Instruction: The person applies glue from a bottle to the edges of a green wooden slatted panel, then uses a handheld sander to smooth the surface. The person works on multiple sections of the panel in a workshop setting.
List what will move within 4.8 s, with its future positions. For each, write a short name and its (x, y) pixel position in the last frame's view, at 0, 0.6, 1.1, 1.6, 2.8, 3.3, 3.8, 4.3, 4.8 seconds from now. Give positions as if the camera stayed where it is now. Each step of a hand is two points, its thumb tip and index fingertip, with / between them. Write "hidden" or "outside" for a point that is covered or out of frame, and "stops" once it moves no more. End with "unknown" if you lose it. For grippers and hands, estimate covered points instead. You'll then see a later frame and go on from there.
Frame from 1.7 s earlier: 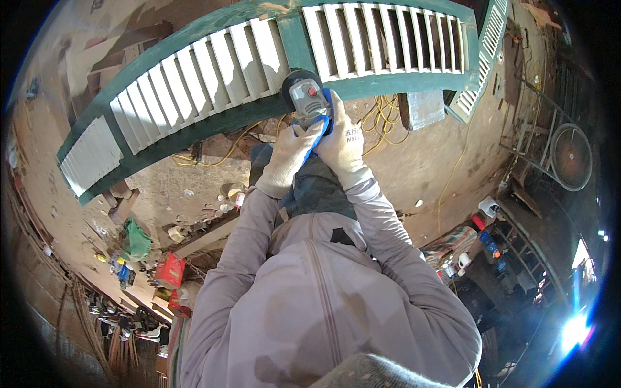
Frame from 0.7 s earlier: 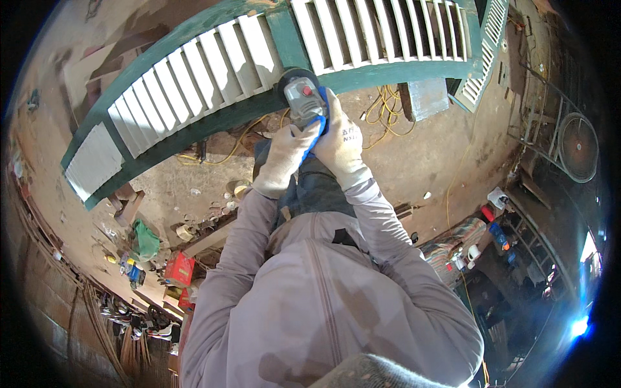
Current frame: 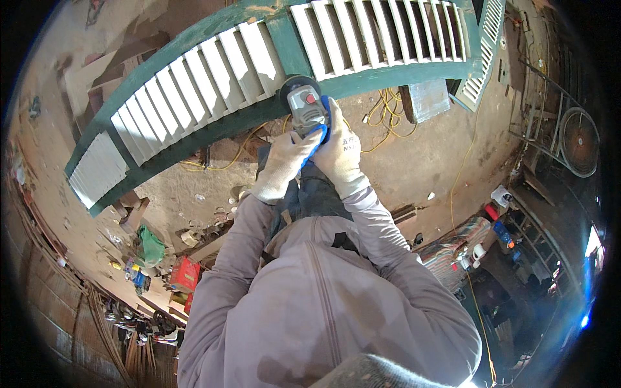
gray and black corded disc sander: (308, 111) (316, 125) (312, 120) (316, 111) (151, 223) (122, 239) (104, 249) (97, 233) (86, 217)
left hand: (312, 138)/(317, 130) (329, 152)/(316, 155) (330, 142)/(323, 155) (337, 141)/(327, 148) (164, 234)/(178, 219) (126, 249)/(132, 233) (107, 263)/(114, 253) (99, 243)/(106, 244) (87, 228)/(93, 224)
right hand: (304, 130)/(331, 93) (315, 145)/(337, 111) (319, 139)/(337, 107) (318, 134)/(341, 100) (158, 236)/(140, 219) (128, 247)/(114, 232) (111, 255)/(104, 243) (102, 243)/(98, 228) (83, 226)/(89, 219)

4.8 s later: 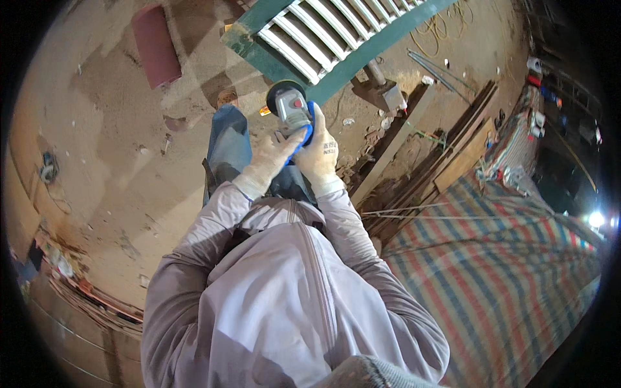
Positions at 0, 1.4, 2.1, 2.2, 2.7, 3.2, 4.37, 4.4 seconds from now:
gray and black corded disc sander: (293, 113) (304, 127) (261, 89) (248, 79) (253, 74) (256, 78) (241, 84) (237, 80)
left hand: (303, 133)/(296, 136) (312, 153)/(295, 152) (267, 116)/(262, 119) (253, 104)/(248, 109) (259, 98)/(251, 101) (261, 100)/(254, 104) (248, 113)/(244, 116) (244, 109)/(242, 112)
right hand: (290, 133)/(315, 103) (297, 141)/(325, 127) (255, 105)/(285, 83) (245, 97)/(272, 73) (243, 90)/(277, 68) (246, 93)/(280, 71) (237, 102)/(265, 77) (236, 99)/(262, 74)

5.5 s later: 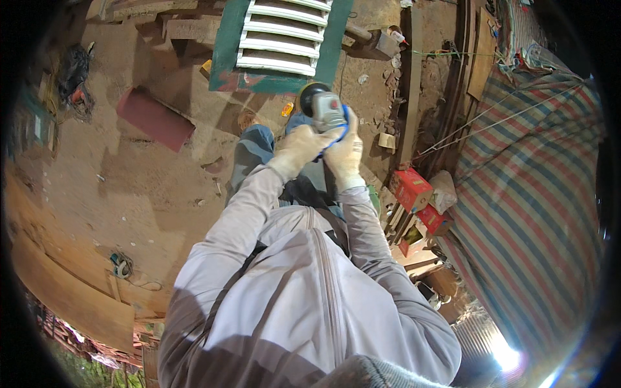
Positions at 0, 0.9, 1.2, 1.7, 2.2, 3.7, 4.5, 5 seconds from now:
gray and black corded disc sander: (327, 112) (476, 150) (506, 140) (530, 70) hidden outside outside outside
left hand: (340, 132)/(321, 139) (411, 137)/(393, 142) (453, 68)/(451, 72) outside outside outside outside outside
right hand: (321, 127)/(344, 105) (493, 144)/(488, 139) (522, 136)/(516, 128) (543, 63)/(537, 59) unknown

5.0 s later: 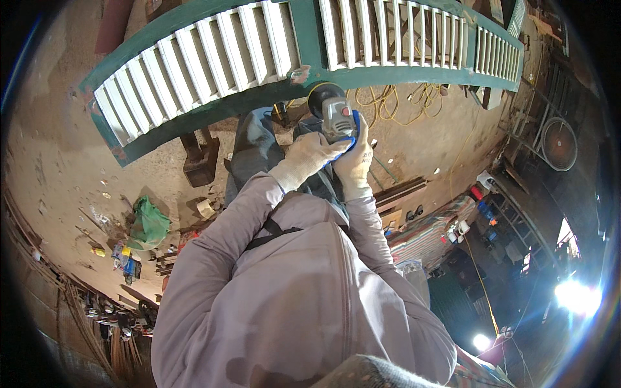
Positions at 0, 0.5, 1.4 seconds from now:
gray and black corded disc sander: (337, 117) (330, 109) (322, 113)
left hand: (345, 161)/(319, 152) (342, 137)/(318, 146) (341, 143)/(328, 138)

